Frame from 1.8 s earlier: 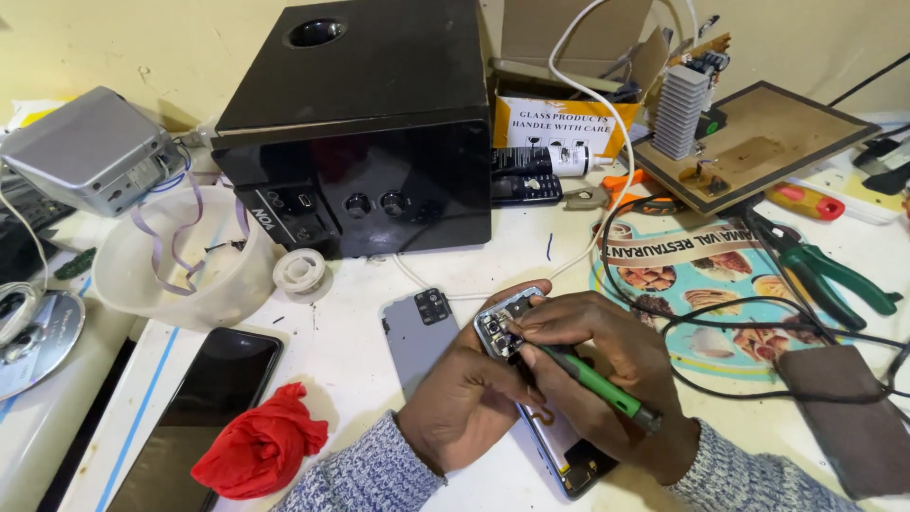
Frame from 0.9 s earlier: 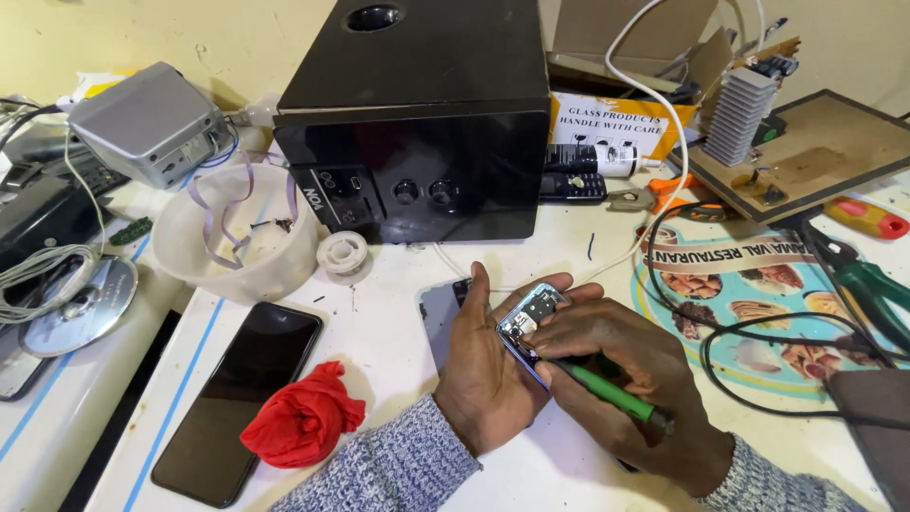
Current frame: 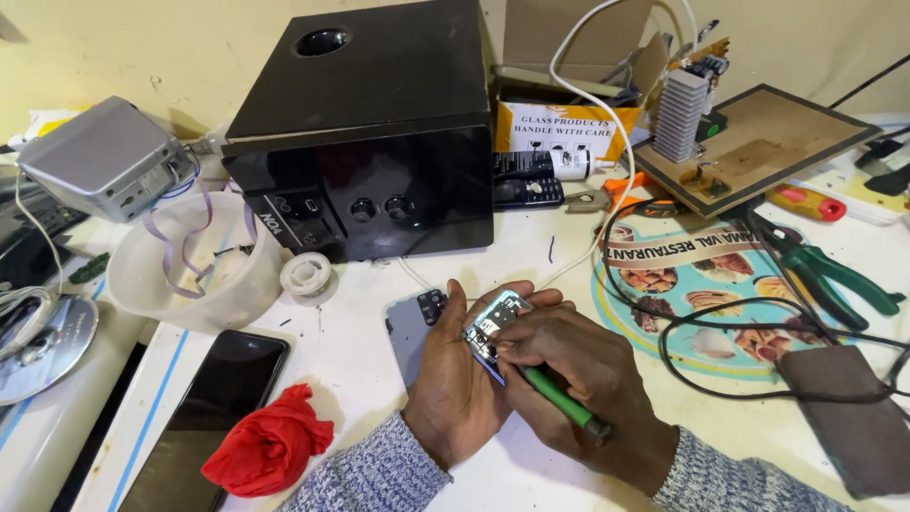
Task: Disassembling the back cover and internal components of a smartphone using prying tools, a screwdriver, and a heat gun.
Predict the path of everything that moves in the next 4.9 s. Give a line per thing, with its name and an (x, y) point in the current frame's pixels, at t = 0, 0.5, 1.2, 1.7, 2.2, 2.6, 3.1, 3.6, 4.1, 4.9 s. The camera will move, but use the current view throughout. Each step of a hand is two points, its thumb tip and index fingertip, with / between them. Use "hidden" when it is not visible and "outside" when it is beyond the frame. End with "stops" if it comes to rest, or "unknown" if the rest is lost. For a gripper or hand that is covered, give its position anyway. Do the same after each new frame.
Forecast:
opened smartphone with exposed internals: (519, 353) (518, 354) (524, 373) (530, 377) (533, 381) (541, 377) (547, 397) (548, 397) (549, 401) (552, 412)
green-handled screwdriver: (552, 393) (553, 390) (565, 370) (577, 372) (586, 365) (589, 357) (624, 362) (620, 352) (624, 339) (570, 349)
left hand: (454, 280)/(528, 289) (465, 284)/(523, 291) (480, 284)/(524, 289) (483, 290)/(525, 291) (486, 292)/(529, 290) (485, 289)/(527, 292) (496, 283)/(544, 296) (511, 298)/(544, 300) (507, 292)/(544, 302) (441, 257)/(539, 299)
right hand: (499, 364)/(512, 359) (504, 354)/(516, 355) (519, 341)/(531, 333) (536, 339)/(550, 336) (543, 334)/(542, 331) (538, 332)/(538, 325) (566, 333)/(571, 332) (558, 328)/(566, 326) (561, 327)/(567, 320) (505, 327)/(498, 318)

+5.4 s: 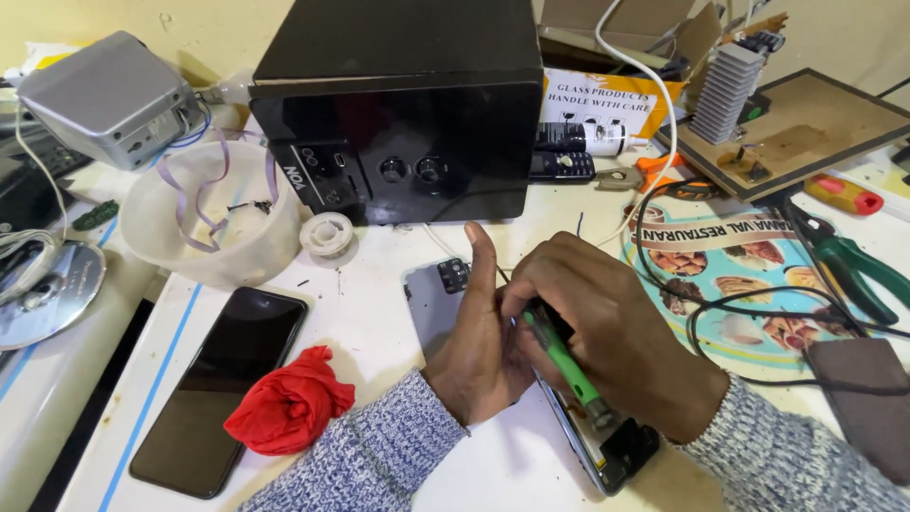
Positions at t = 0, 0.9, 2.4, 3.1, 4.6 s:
opened smartphone with exposed internals: (572, 401) (581, 389) (596, 404) (592, 402) (577, 391)
green-handled screwdriver: (559, 358) (630, 301) (573, 295) (614, 305) (689, 287)
left hand: (471, 230)/(548, 299) (476, 232)/(587, 274) (498, 240)/(575, 276) (494, 237)/(608, 288) (483, 235)/(588, 295)
right hand: (517, 305)/(516, 316) (554, 286)/(564, 276) (527, 320)/(525, 303) (536, 312)/(545, 295) (615, 275)/(616, 270)

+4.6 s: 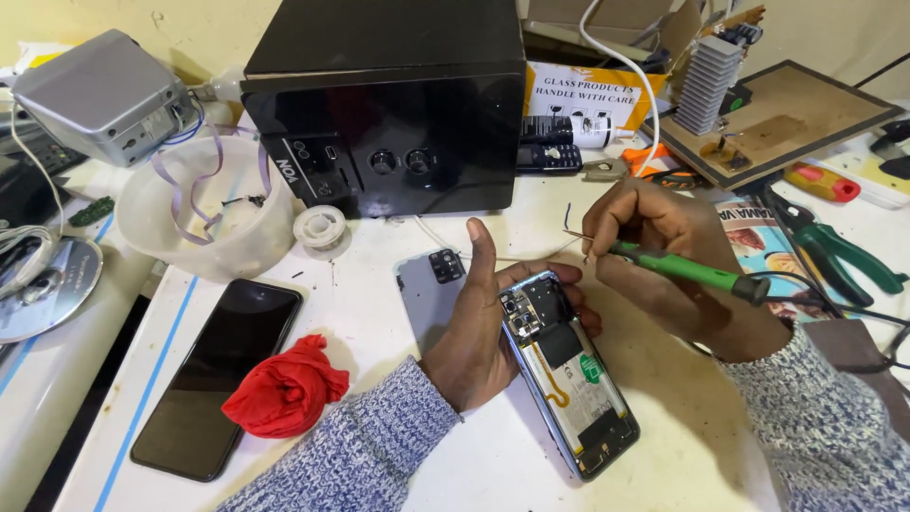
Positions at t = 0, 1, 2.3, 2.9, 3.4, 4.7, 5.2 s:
green-handled screwdriver: (671, 266) (602, 307) (629, 289) (586, 320) (677, 263) (666, 270) (598, 316)
left hand: (474, 222)/(577, 278) (485, 222)/(581, 274) (487, 227)/(577, 268) (491, 228)/(573, 271) (479, 222)/(574, 273) (489, 227)/(572, 275) (496, 230)/(583, 258)
right hand: (601, 257)/(602, 251) (529, 296)/(535, 288) (552, 289)/(571, 281) (560, 270)/(557, 290) (607, 247)/(623, 255) (613, 241)/(629, 248) (535, 290)/(578, 288)

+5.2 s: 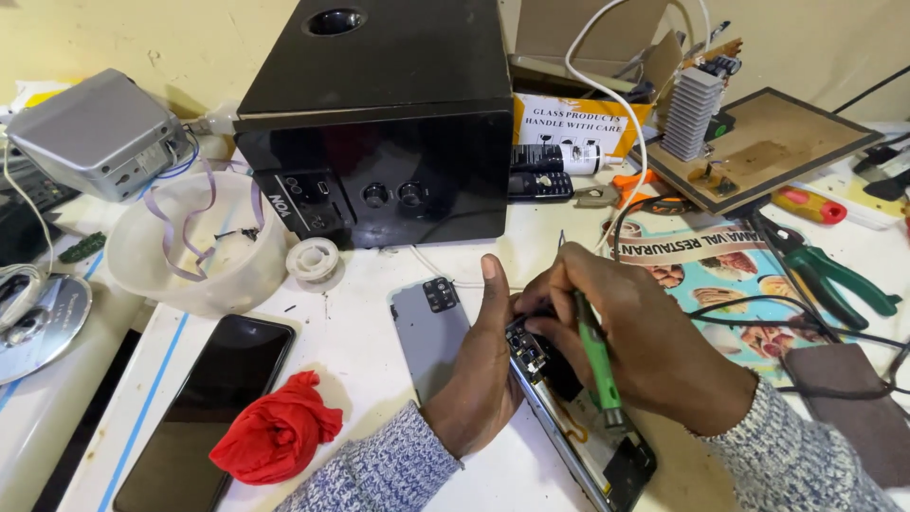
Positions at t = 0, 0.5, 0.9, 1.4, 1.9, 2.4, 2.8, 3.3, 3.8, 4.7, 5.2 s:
opened smartphone with exposed internals: (576, 414) (574, 418) (571, 399) (570, 400) (571, 415) (571, 408) (570, 407) (557, 393) (562, 396) (556, 393) (555, 390)
green-handled screwdriver: (593, 348) (545, 346) (625, 301) (646, 305) (571, 360) (611, 343) (622, 335) (738, 300) (670, 316) (665, 353) (633, 330)
left hand: (489, 262)/(576, 288) (488, 262)/(548, 302) (486, 261)/(561, 302) (484, 258)/(557, 298) (485, 262)/(555, 305) (484, 260)/(568, 297) (483, 260)/(566, 296) (470, 254)/(544, 294) (478, 258)/(535, 296) (472, 257)/(536, 295) (471, 255)/(534, 292)
right hand: (529, 322)/(572, 321) (539, 321)/(538, 314) (578, 312)/(619, 276) (581, 278)/(623, 282) (576, 322)/(563, 325) (583, 323)/(593, 314) (571, 301)/(605, 305) (637, 279)/(690, 276) (603, 293)/(642, 296) (580, 327)/(645, 328) (603, 313)/(625, 308)

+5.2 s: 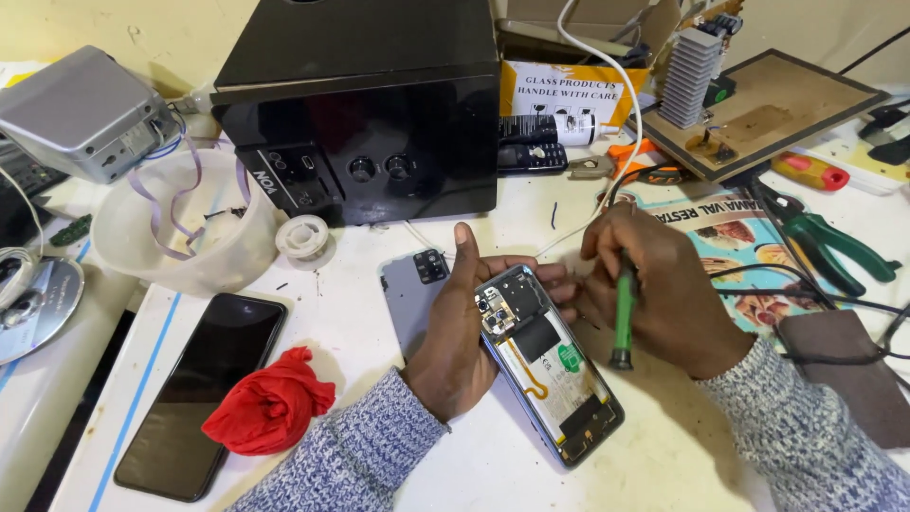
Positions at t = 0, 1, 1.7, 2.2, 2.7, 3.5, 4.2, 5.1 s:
opened smartphone with exposed internals: (547, 363) (548, 283) (543, 282) (543, 282) (547, 281) (550, 281) (562, 277) (530, 265)
green-handled screwdriver: (626, 302) (610, 314) (566, 327) (574, 328) (562, 331) (566, 331) (529, 310) (690, 252)
left hand: (461, 229)/(526, 265) (519, 278)/(501, 239) (521, 297)/(528, 260) (520, 295)/(526, 259) (515, 296)/(525, 258) (519, 294)/(526, 256) (509, 327)/(530, 292) (478, 226)/(498, 222)
right hand: (596, 285)/(618, 279) (547, 275)/(546, 257) (515, 290)/(521, 289) (521, 289)/(525, 288) (516, 291)/(527, 297) (522, 287)/(535, 298) (520, 288)/(499, 267) (674, 251)/(655, 227)

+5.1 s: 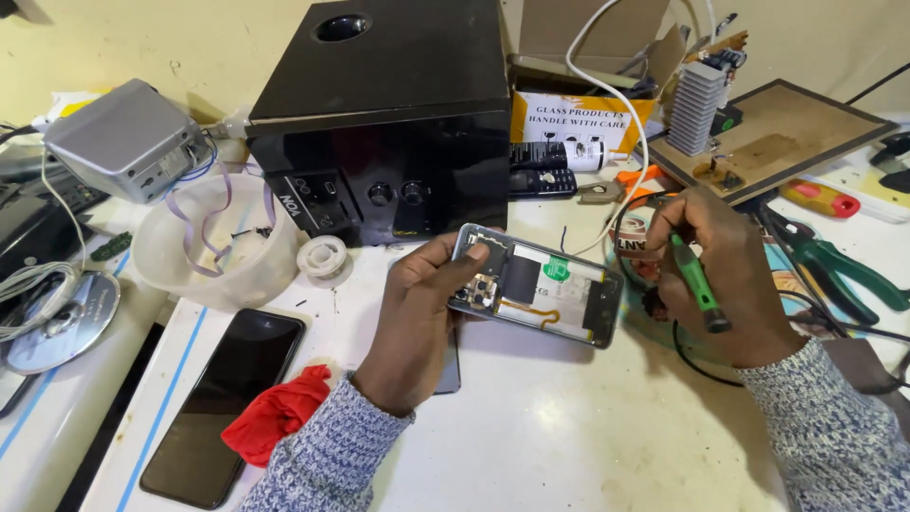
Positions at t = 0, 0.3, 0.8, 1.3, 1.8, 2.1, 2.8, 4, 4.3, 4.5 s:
opened smartphone with exposed internals: (535, 286) (512, 304) (485, 291) (479, 286) (436, 259) (445, 269) (500, 289) (460, 268) (320, 216) (325, 225)
green-handled screwdriver: (692, 276) (666, 288) (621, 333) (678, 290) (686, 254) (678, 291) (689, 267) (643, 260) (485, 363) (454, 397)
left hand: (485, 248)/(504, 244) (477, 237)/(495, 255) (421, 233)/(521, 232) (415, 227)/(515, 225) (360, 205)/(469, 197) (382, 212)/(482, 208) (462, 233)/(545, 251) (406, 201)/(507, 229) (220, 162)/(363, 149) (228, 172)/(361, 163)
right hand: (676, 274)/(657, 251) (571, 283)/(603, 278) (526, 324)/(558, 317) (618, 245)/(595, 271) (641, 223)/(588, 233) (634, 266)/(586, 301) (637, 270)/(656, 271) (616, 271)/(626, 243) (490, 366)/(473, 342) (475, 390)/(436, 365)

